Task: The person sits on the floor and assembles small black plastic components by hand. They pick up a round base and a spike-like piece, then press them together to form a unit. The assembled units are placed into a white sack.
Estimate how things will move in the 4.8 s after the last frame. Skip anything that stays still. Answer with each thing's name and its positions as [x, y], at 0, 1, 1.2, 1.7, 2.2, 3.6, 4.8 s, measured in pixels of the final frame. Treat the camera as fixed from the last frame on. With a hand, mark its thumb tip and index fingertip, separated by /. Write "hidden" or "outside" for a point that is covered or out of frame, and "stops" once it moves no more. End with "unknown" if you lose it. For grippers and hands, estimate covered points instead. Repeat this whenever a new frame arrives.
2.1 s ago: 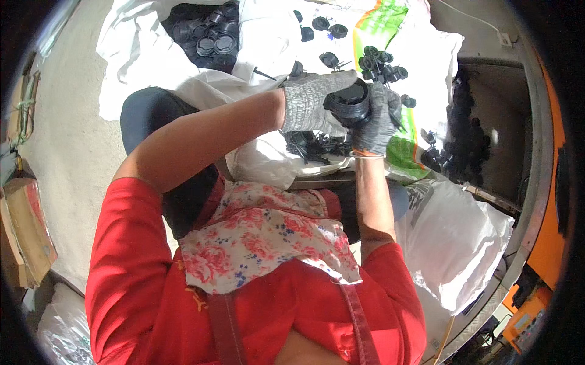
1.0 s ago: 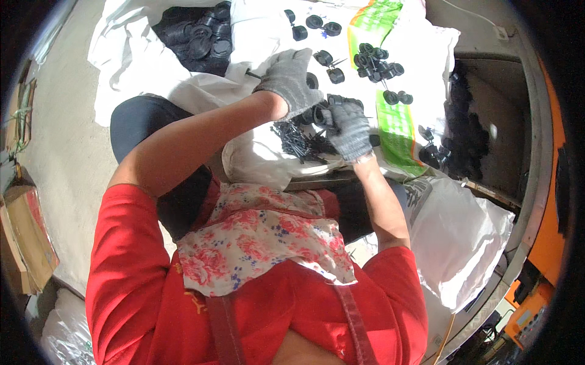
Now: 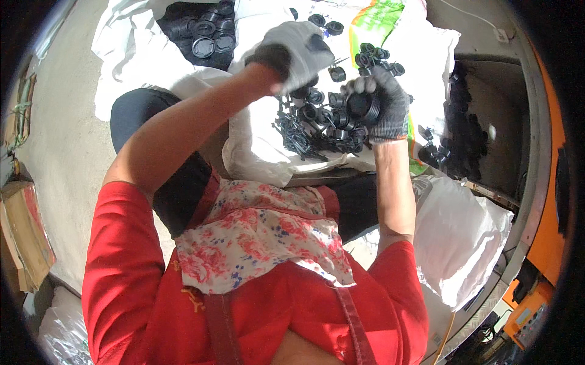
black cap pair on sprue: hidden [311, 112] [317, 115] [324, 96] [339, 56] hidden hidden
black cap pair on sprue: hidden hidden hidden hidden hidden [325, 79] [321, 68]
left hand: [324, 60]/[319, 45] [313, 80]/[308, 57] [317, 88]/[302, 76] [325, 96]/[330, 83] [329, 77]/[336, 42] [326, 80]/[321, 83] [325, 75]/[327, 57]
right hand: [382, 75]/[376, 83] [324, 109]/[325, 100] [334, 125]/[337, 102] [336, 98]/[337, 72] [382, 45]/[357, 38] [336, 104]/[351, 81] [333, 50]/[331, 39]

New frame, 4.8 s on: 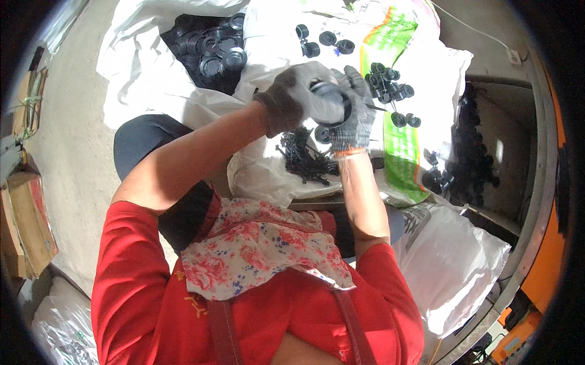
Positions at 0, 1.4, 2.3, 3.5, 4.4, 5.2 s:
black cap pair on sprue: hidden [329, 79] [334, 90] hidden hidden hidden
black cap pair on sprue: hidden hidden hidden [321, 84] [309, 90] hidden
left hand: [333, 113]/[337, 93] [297, 96]/[303, 108] [311, 73]/[321, 73] [314, 87]/[305, 96] [321, 101]/[313, 77] [261, 70]/[249, 21]
right hand: [344, 84]/[344, 70] [324, 94]/[323, 93] [369, 71]/[352, 68] [326, 108]/[338, 89] [351, 104]/[345, 104] [315, 92]/[331, 72]

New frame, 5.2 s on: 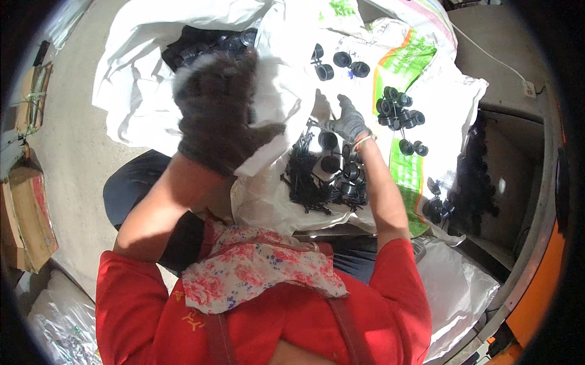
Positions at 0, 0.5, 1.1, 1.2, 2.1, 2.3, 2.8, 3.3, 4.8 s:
black cap pair on sprue: [351, 65] [353, 65] [326, 174] [332, 180] [348, 154] [328, 153] hidden hidden hidden
black cap pair on sprue: [321, 63] [321, 63] [321, 63] [321, 63] hidden hidden [330, 135] [335, 137] hidden
left hand: [267, 115]/[255, 60] [259, 134]/[259, 84] [312, 175]/[313, 135] [325, 179]/[313, 140] [341, 132]/[348, 126] [334, 125]/[346, 124] [307, 121]/[290, 75] [324, 128]/[313, 136] [324, 146]/[317, 117]
right hand: [323, 120]/[340, 97] [314, 66]/[320, 67] [332, 182]/[328, 164] [337, 188]/[334, 164] [416, 138]/[400, 144] [375, 113]/[360, 104] [330, 133]/[344, 145] [334, 151]/[336, 140] [328, 165]/[334, 152]

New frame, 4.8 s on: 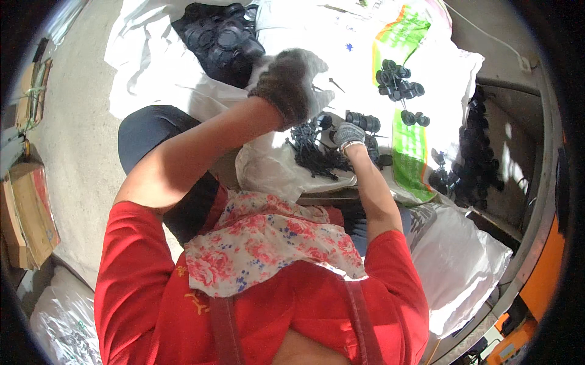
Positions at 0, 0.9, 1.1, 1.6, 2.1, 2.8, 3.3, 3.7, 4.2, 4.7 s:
black cap pair on sprue: [325, 122] [343, 148] [345, 88] hidden hidden hidden hidden hidden hidden hidden
black cap pair on sprue: hidden hidden hidden hidden [362, 127] [330, 129] [342, 98] hidden hidden hidden
black cap pair on sprue: hidden hidden hidden hidden hidden hidden hidden [372, 128] [348, 120] [338, 127]
left hand: [330, 93]/[321, 68] [326, 146]/[340, 133] [357, 103]/[354, 90] [337, 116]/[344, 105] [328, 107]/[326, 80] [327, 130]/[330, 123] [332, 112]/[342, 84] [316, 106]/[326, 87] [326, 117]/[317, 99] [342, 130]/[343, 111]
right hand: [333, 131]/[338, 119] [348, 161]/[349, 149] [418, 130]/[398, 150] [331, 86]/[333, 76] [343, 135]/[354, 128] [343, 140]/[345, 115] [403, 95]/[373, 93] [317, 92]/[329, 76] [348, 133]/[357, 134] [333, 147]/[341, 122]

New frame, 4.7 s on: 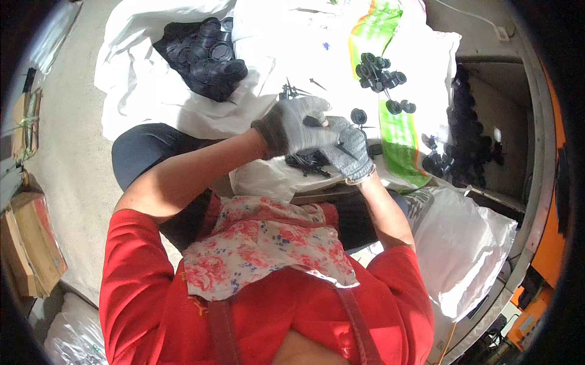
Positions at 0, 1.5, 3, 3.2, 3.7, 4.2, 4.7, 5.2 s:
black cap pair on sprue: [358, 118] [358, 118] [313, 100] hidden hidden hidden hidden hidden
black cap pair on sprue: hidden hidden hidden [341, 144] [320, 121] [335, 150] [296, 104] hidden
black cap pair on sprue: hidden hidden [364, 132] [364, 132] [364, 132] [364, 132] [364, 132] [353, 141]
left hand: [323, 126]/[323, 108] [284, 85]/[276, 53] [313, 105]/[315, 85] [277, 76]/[269, 57] [300, 94]/[294, 83] [299, 122]/[303, 111] [290, 105]/[297, 85] [271, 71]/[261, 43]
right hand: [318, 145]/[323, 119] [356, 128]/[362, 133] [318, 82]/[322, 64] [342, 103]/[349, 84] [329, 131]/[324, 113] [347, 149]/[344, 149] [314, 80]/[310, 70] [343, 121]/[358, 117]

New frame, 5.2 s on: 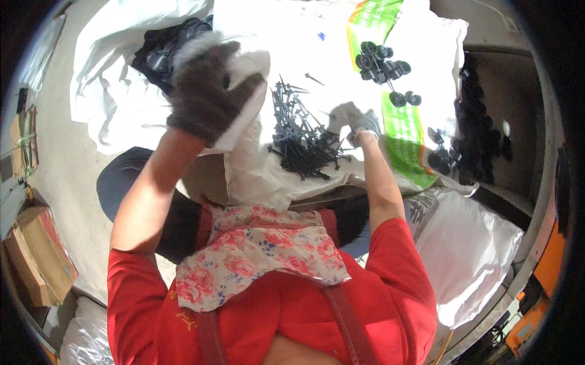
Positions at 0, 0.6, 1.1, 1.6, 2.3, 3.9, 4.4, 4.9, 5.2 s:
cluster of black plastic caps on sprues: [380, 63] [380, 63] [380, 63] [380, 63] [380, 63] [318, 130] [304, 147] [282, 149] [282, 149]
black cap pair on sprue: [356, 137] [303, 122] [298, 148] [303, 104] hidden hidden hidden hidden hidden
left hand: [253, 79]/[238, 49] [299, 107]/[296, 103] [300, 167]/[303, 147] [286, 97]/[301, 91] [262, 72]/[256, 28] [315, 139]/[317, 126] [317, 148]/[311, 132] [318, 119]/[317, 84] [252, 85]/[260, 54]
right hand: [345, 117]/[361, 112] [322, 139]/[313, 111] [308, 144]/[301, 114] [337, 90]/[317, 78] [342, 95]/[358, 76] [313, 160]/[333, 113] [331, 132]/[319, 106] [319, 66]/[315, 55] [321, 86]/[319, 78]

